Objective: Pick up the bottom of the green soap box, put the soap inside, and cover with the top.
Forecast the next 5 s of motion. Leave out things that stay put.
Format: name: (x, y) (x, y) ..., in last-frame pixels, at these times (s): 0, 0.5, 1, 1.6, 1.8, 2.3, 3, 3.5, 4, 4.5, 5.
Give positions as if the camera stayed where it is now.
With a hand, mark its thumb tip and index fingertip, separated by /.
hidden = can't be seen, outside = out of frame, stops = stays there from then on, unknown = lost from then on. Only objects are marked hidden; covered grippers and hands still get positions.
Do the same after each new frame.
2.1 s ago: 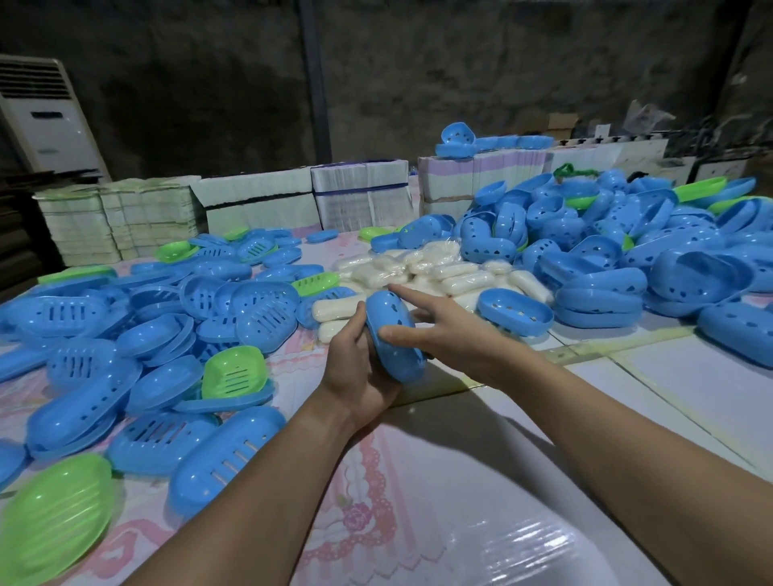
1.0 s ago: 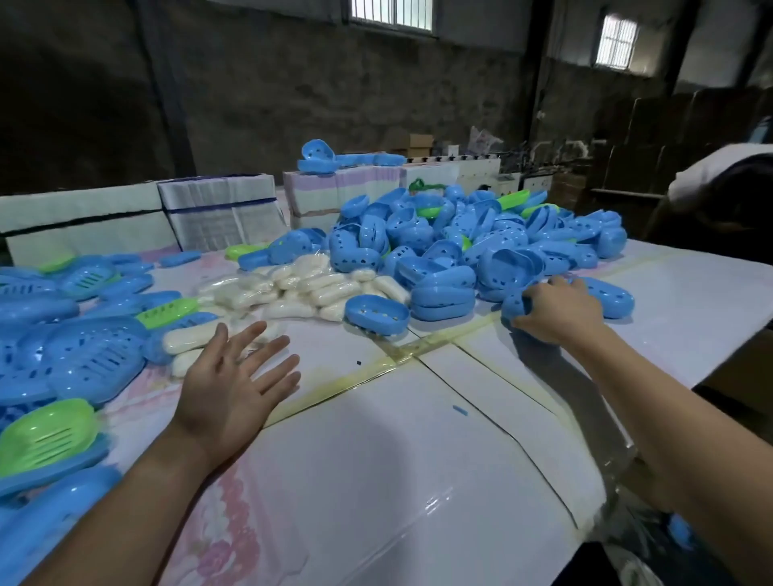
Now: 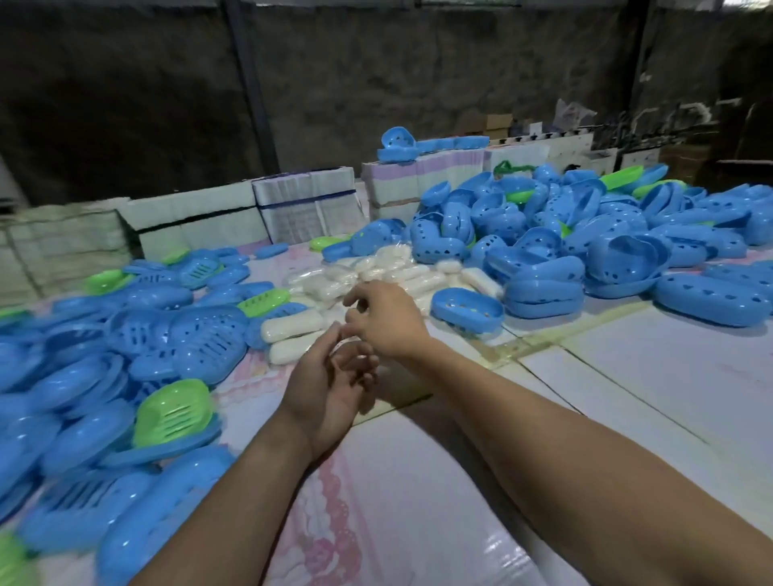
green slotted soap box bottom: (174, 413) (150, 414) (223, 385) (306, 352) (308, 347) (312, 348) (321, 348) (321, 360) (328, 351) (335, 346) (336, 344)
wrapped white soap bar: hidden (331, 328) (331, 328) (331, 328) (331, 328) (362, 325) (330, 309) (305, 342) (318, 345) (328, 327) (334, 322)
left hand: (348, 323)/(371, 334) (244, 379)/(228, 354) (233, 355)/(259, 340) (335, 366)/(301, 320) (329, 355)/(301, 319) (294, 328)/(329, 327) (308, 330)/(322, 320) (302, 327)/(304, 315) (328, 336)/(333, 320) (333, 337)/(337, 309) (333, 335)/(338, 311)
right hand: (350, 313)/(344, 306) (355, 335)/(341, 335) (360, 337)/(347, 335) (337, 351)/(335, 327) (339, 346)/(338, 326) (348, 338)/(359, 331) (331, 313)/(341, 292) (314, 345)/(318, 328) (398, 254)/(397, 245) (467, 260)/(466, 251) (461, 249)/(456, 229)

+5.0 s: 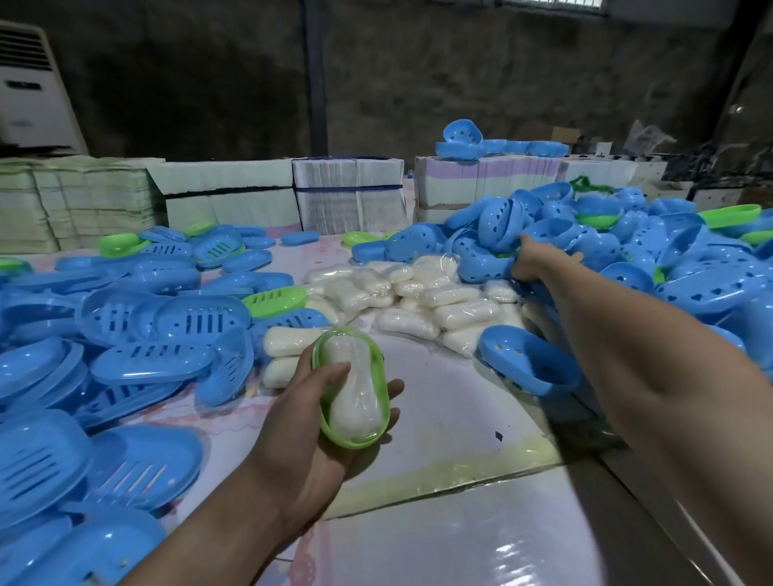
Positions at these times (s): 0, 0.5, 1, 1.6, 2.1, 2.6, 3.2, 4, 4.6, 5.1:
wrapped white soap bar: (353, 387) (352, 383) (354, 381) (351, 381) (349, 385) (332, 395) (340, 400) (337, 420) hidden hidden
green perforated soap box lid: hidden (490, 227) (496, 225) (509, 214) (461, 220) (376, 332) (374, 365) (363, 366) (359, 374) (358, 386)
left hand: (350, 370)/(362, 337) (353, 370)/(363, 334) (352, 369)/(366, 336) (350, 369)/(361, 333) (349, 369)/(361, 336) (340, 366)/(342, 334) (350, 370)/(356, 335) (331, 337)/(368, 327) (321, 327)/(364, 328) (330, 329)/(357, 325)
right hand: (522, 274)/(518, 249) (493, 236)/(499, 210) (502, 236)/(496, 226) (500, 234)/(502, 218) (476, 239)/(462, 225) (360, 322)/(384, 296) (361, 365)/(351, 328) (332, 374)/(361, 297) (332, 362)/(356, 297) (330, 395)/(355, 311)

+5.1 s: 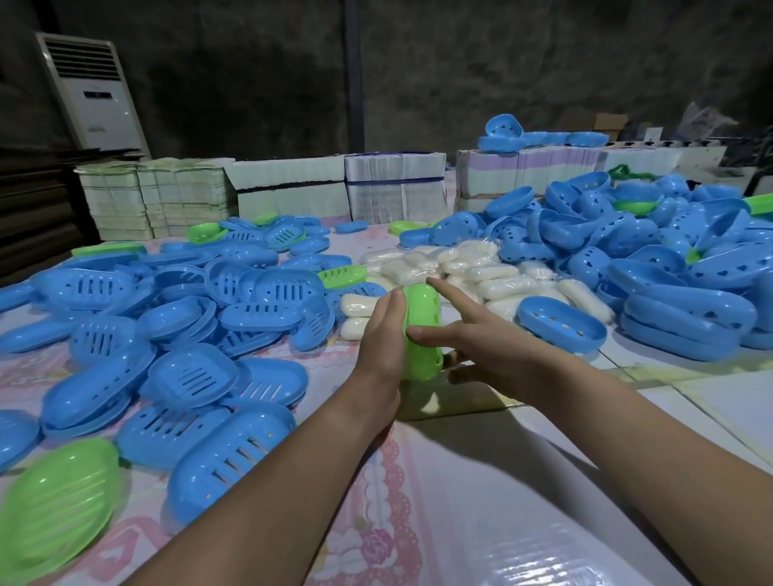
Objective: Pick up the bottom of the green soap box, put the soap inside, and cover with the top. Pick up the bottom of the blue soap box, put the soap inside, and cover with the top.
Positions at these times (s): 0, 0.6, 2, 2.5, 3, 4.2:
green slotted soap box bottom: (408, 336) (404, 335) (408, 342) (414, 343) (414, 343) outside
green perforated soap box lid: (423, 332) (418, 333) (428, 340) (428, 341) (427, 341) outside
left hand: (399, 290)/(421, 287) (392, 288)/(406, 281) (403, 299)/(423, 289) (410, 302)/(428, 286) (399, 284)/(438, 280) (405, 296)/(440, 305)
right hand: (406, 333)/(420, 276) (400, 333)/(414, 282) (416, 344)/(410, 295) (413, 347)/(416, 283) (414, 342)/(422, 277) outside

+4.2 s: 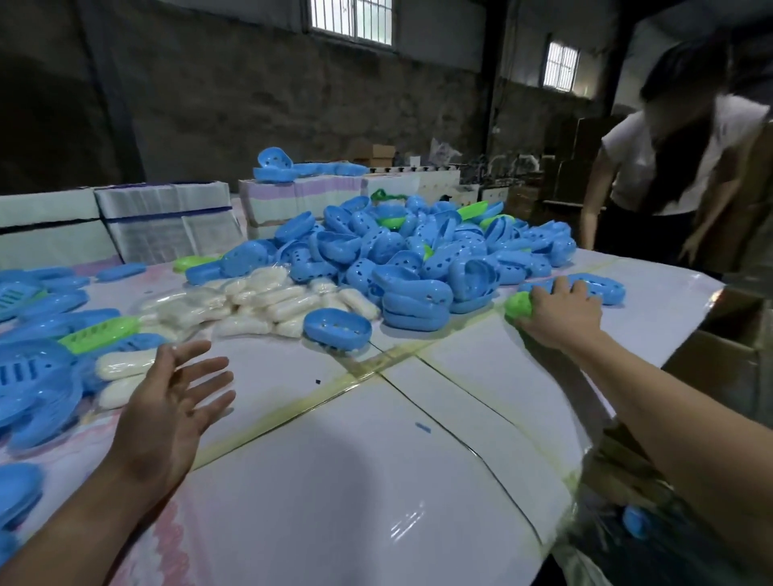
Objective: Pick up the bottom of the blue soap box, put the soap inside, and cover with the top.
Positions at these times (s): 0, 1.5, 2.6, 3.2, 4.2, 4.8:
blue slotted soap box bottom: hidden (22, 427) (136, 362) (143, 400) (182, 384) (185, 382)
left hand: (165, 341)/(212, 341) (123, 351)/(132, 334) (113, 357)/(122, 345) (139, 365)/(162, 366) (132, 359)/(220, 359) (131, 358)/(219, 358)
right hand: (512, 313)/(538, 298) (219, 358)/(208, 358) (201, 367)/(188, 356) (263, 321)/(250, 295) (275, 337)/(277, 329) (276, 330)/(264, 301)

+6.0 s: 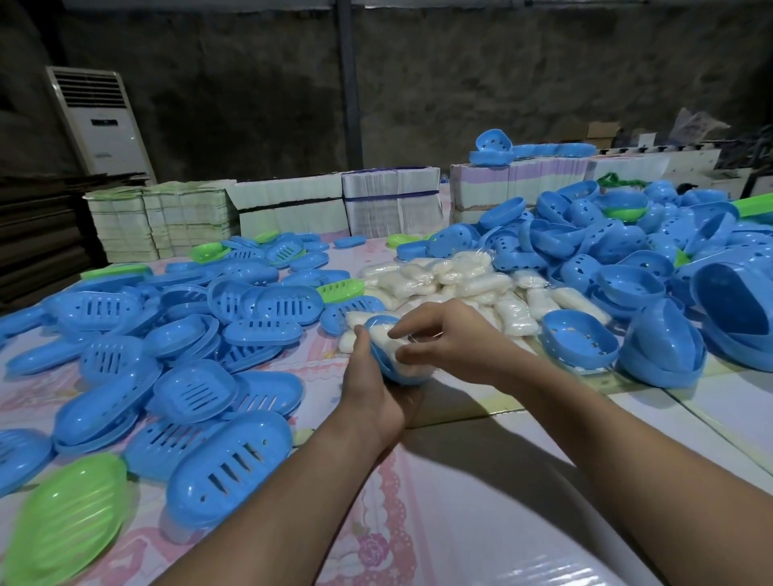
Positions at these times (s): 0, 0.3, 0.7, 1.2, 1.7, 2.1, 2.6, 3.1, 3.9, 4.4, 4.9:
blue slotted soap box bottom: (394, 354) (393, 353) (403, 353) (402, 355) (395, 360) (396, 372) (400, 362) (404, 352) (411, 355) stops
blue perforated soap box lid: (579, 340) (579, 340) (579, 340) (571, 346) (457, 327) (411, 350) (416, 366) (421, 347) (422, 348) (422, 354) (413, 361)
left hand: (364, 319)/(406, 324) (367, 319)/(407, 320) (368, 321)/(410, 325) (365, 325)/(416, 333) (370, 322)/(408, 316) (398, 332)/(412, 321) (382, 321)/(421, 327) (386, 313)/(429, 314) (404, 311)/(411, 298) (400, 312)/(419, 309) (397, 307)/(430, 313)
right hand: (396, 352)/(388, 335) (395, 365)/(389, 341) (468, 306)/(468, 294) (526, 309)/(516, 294) (439, 303)/(421, 294) (423, 324)/(405, 322) (400, 372)/(381, 307) (397, 327)/(414, 291) (405, 310)/(419, 297) (402, 315)/(418, 309) (404, 315)/(420, 306)

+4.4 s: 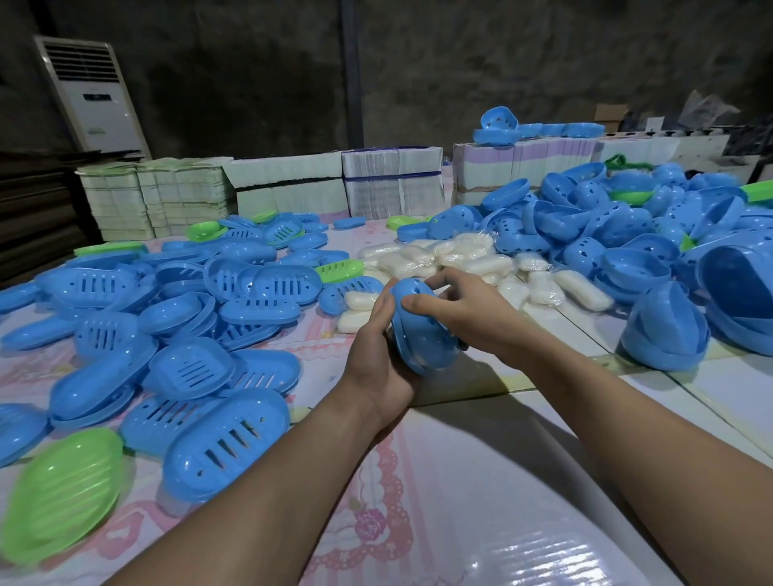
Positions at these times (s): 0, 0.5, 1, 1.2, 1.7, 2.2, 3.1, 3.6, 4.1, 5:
blue slotted soap box bottom: (408, 337) (411, 337) (384, 322) (388, 322) (411, 333) (409, 333) (397, 332) (395, 328) (397, 335) (488, 311)
blue perforated soap box lid: (424, 324) (424, 325) (413, 309) (417, 307) (422, 318) (419, 321) (405, 322) (404, 323) (401, 327) (496, 300)
left hand: (400, 291)/(420, 289) (397, 286)/(430, 293) (369, 285)/(374, 280) (378, 283)/(379, 275) (394, 286)/(403, 274) (391, 285)/(407, 275) (377, 281)/(393, 273) (376, 275)/(397, 274) (372, 288)/(418, 298) (406, 286)/(413, 279)
right hand: (402, 294)/(419, 289) (405, 294)/(420, 286) (398, 288)/(419, 266) (403, 284)/(420, 264) (404, 289)/(413, 275) (404, 291)/(411, 282) (391, 296)/(397, 282) (392, 295)/(387, 288) (394, 307)/(390, 325) (481, 313)/(486, 264)

